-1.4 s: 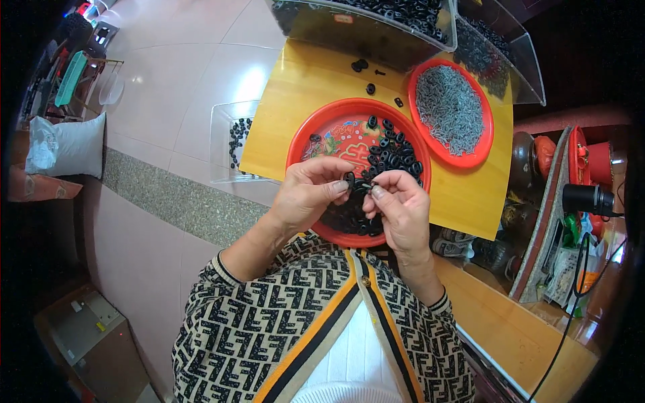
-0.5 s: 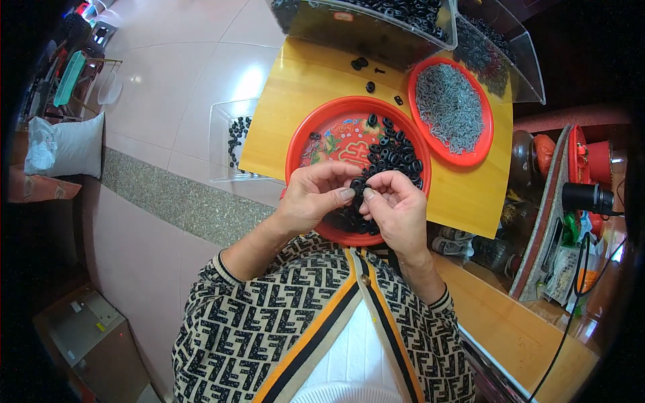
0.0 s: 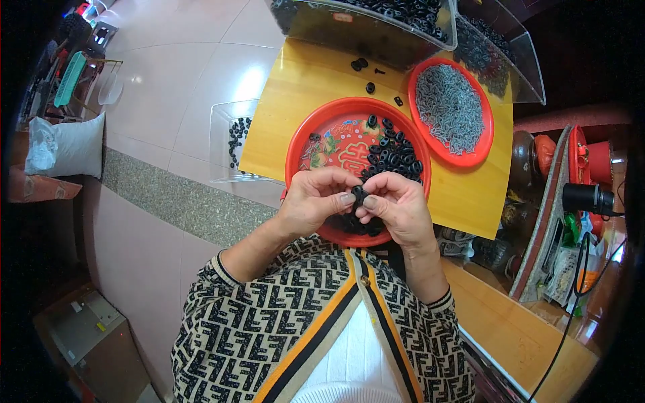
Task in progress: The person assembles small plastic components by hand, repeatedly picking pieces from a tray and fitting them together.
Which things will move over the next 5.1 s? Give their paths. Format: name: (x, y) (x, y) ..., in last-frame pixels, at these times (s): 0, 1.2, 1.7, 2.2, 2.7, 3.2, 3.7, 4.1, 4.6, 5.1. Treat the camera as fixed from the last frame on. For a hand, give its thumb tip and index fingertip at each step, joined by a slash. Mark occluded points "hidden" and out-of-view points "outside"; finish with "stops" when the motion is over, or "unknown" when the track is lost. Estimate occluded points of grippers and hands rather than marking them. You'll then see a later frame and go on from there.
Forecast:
black oval plastic housing: (358, 194) (468, 87) hidden hidden hidden hidden hidden hidden hidden hidden
small black plastic plunger: hidden hidden hidden hidden (402, 151) (410, 158) (387, 175) (372, 179) (360, 182) (359, 183)
left hand: (351, 196)/(358, 184) (317, 172)/(316, 155) (304, 168)/(304, 154) (314, 152)/(320, 145) (325, 144)/(325, 141) (328, 145)/(328, 141) (338, 161)/(337, 162) (339, 177)/(344, 168) (347, 184)/(350, 167) (353, 186)/(352, 175)
right hand: (369, 195)/(367, 188) (480, 94)/(472, 94) (401, 145)/(402, 142) (399, 153)/(395, 146) (408, 154)/(412, 152) (415, 155)/(415, 154) (390, 179)/(385, 168) (378, 181)/(373, 175) (366, 188)/(364, 178) (368, 190)/(367, 180)

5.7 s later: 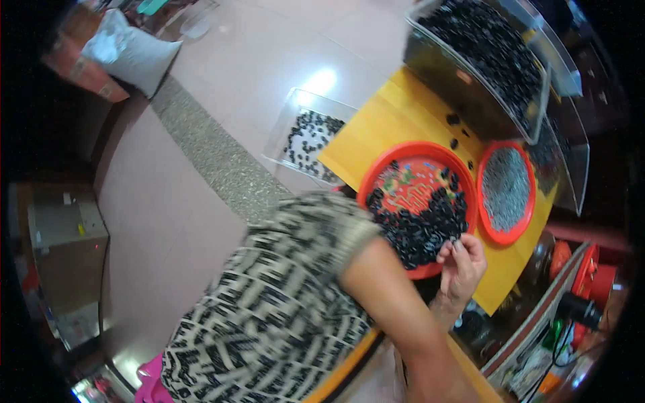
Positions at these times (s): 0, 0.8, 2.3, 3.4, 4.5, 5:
small black plastic plunger: (453, 242) (445, 253) (442, 252) (449, 230) (459, 245) (442, 232)
left hand: outside/(433, 401) outside/(431, 395) (405, 181)/(406, 173) (414, 210)/(423, 200) (438, 191)/(444, 187) (426, 220)/(434, 219)
right hand: (459, 243)/(460, 236) (451, 255)/(453, 248) (446, 257)/(445, 246) (451, 233)/(454, 224) (461, 248)/(463, 236) (447, 238)/(445, 224)

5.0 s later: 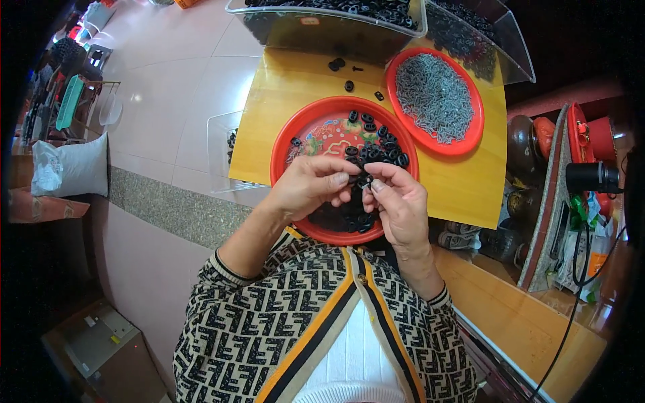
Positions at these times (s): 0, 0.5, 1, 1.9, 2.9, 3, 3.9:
small black plastic plunger: (369, 179) (358, 178) (353, 181) (350, 180) (357, 187) stops
black oval plastic housing: (355, 177) (334, 175) (338, 181) (343, 182) (348, 188) stops
left hand: (345, 177)/(355, 171) (329, 175)/(339, 163) (336, 189)/(341, 169) (344, 192)/(345, 168) (344, 196)/(348, 180) stops
right hand: (377, 182)/(368, 170) (364, 178)/(360, 166) (358, 181)/(358, 172) (352, 182)/(354, 177) (364, 183)/(360, 182) (365, 183)/(360, 182) (358, 184)/(355, 184)

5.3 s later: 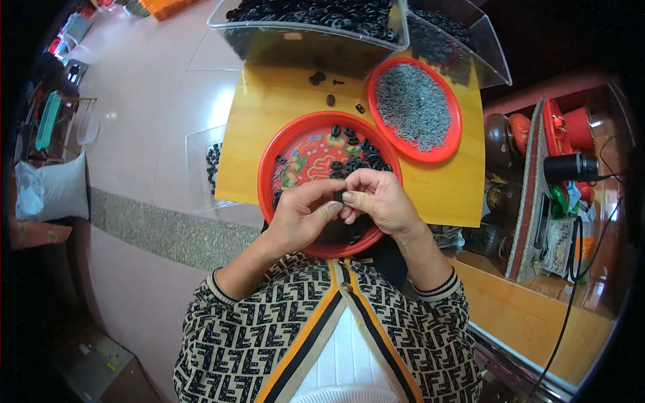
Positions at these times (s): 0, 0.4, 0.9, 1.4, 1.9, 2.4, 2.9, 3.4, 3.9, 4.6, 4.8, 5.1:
small black plastic plunger: hidden hidden hidden (362, 150) (369, 169) (366, 178) (335, 171) (316, 163) (329, 157) (334, 193) stops
small metal spring: hidden hidden hidden hidden hidden hidden (308, 147) (312, 162) (302, 171) (326, 186) stops
left hand: (340, 206)/(346, 182) (298, 197)/(295, 180) (293, 194)/(293, 180) (304, 172)/(310, 159) (299, 157)/(308, 150) (295, 150)/(296, 146) (304, 148)/(305, 147) (311, 165)/(311, 166) (296, 170)/(298, 172) (317, 182)/(321, 181) (321, 186)/(325, 185) (322, 186)/(326, 183)
right hand: (348, 195)/(346, 191) (442, 83)/(435, 78) (367, 155)/(360, 149) (370, 153)/(368, 148) (368, 172)/(370, 170) (371, 173)/(368, 173) (341, 167)/(332, 164) (317, 165)/(315, 169) (333, 156)/(326, 150) (337, 195)/(334, 181) stops

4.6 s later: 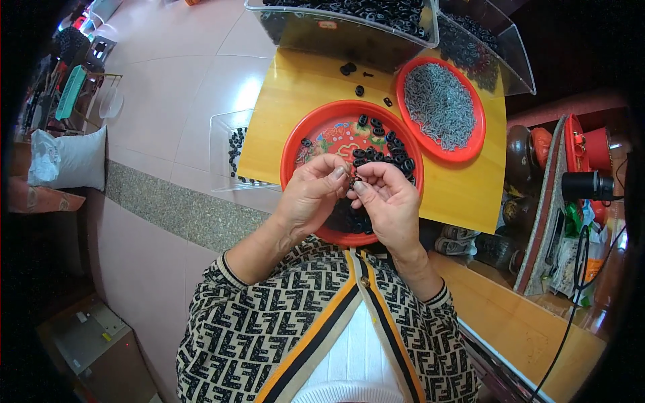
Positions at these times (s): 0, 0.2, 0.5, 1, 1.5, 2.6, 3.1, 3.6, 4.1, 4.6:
small black plastic plunger: (356, 181) (360, 179) (358, 179) (361, 180) (390, 184) (364, 189) (364, 188) (361, 190) stops
small metal spring: (349, 173) (353, 174) (353, 175) (358, 178) (385, 183) (360, 188) (358, 187) (356, 190) hidden hidden
left hand: (340, 169)/(344, 169) (343, 172)/(348, 172) (345, 173)/(349, 170) (353, 177)/(356, 178) (355, 146)/(357, 140) (355, 189)/(360, 175) (337, 188)/(342, 171) (342, 193)/(349, 179) (349, 206)/(354, 183) (346, 201)/(350, 185)
right hand: (359, 184)/(357, 170) (361, 182)/(360, 169) (360, 182)/(360, 169) (365, 184)/(364, 177) (393, 186)/(390, 178) (371, 190)/(365, 181) (370, 188)/(368, 182) (363, 194)/(364, 188) (360, 197)/(360, 191) (359, 194)/(357, 187)

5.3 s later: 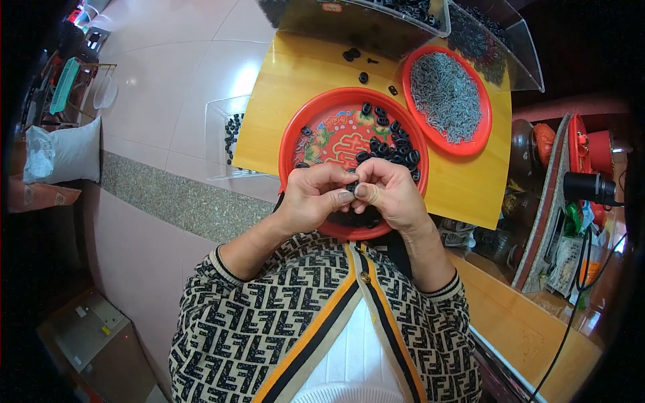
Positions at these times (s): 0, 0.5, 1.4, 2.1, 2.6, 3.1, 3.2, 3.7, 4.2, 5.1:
small black plastic plunger: hidden hidden hidden (384, 158) (370, 170) (364, 177) (363, 176) (358, 185) (359, 187) (388, 187)
small metal spring: hidden hidden hidden hidden (345, 159) (351, 171) (354, 172) (353, 183) (354, 187) hidden
left hand: (352, 196)/(356, 180) (308, 163)/(306, 142) (316, 140)/(316, 133) (325, 142)/(329, 130) (339, 163)/(342, 157) (343, 172)/(346, 164) (345, 175)/(346, 162) (347, 187)/(350, 159) (349, 192)/(353, 166) (356, 172)/(360, 156)
right hand: (358, 188)/(357, 184) (508, 66)/(499, 59) (388, 135)/(375, 120) (387, 161)/(387, 162) (376, 167)/(371, 163) (371, 179)/(363, 168) (372, 175)/(363, 165) (362, 188)/(364, 182) (363, 191)/(365, 186) (391, 189)/(392, 185)

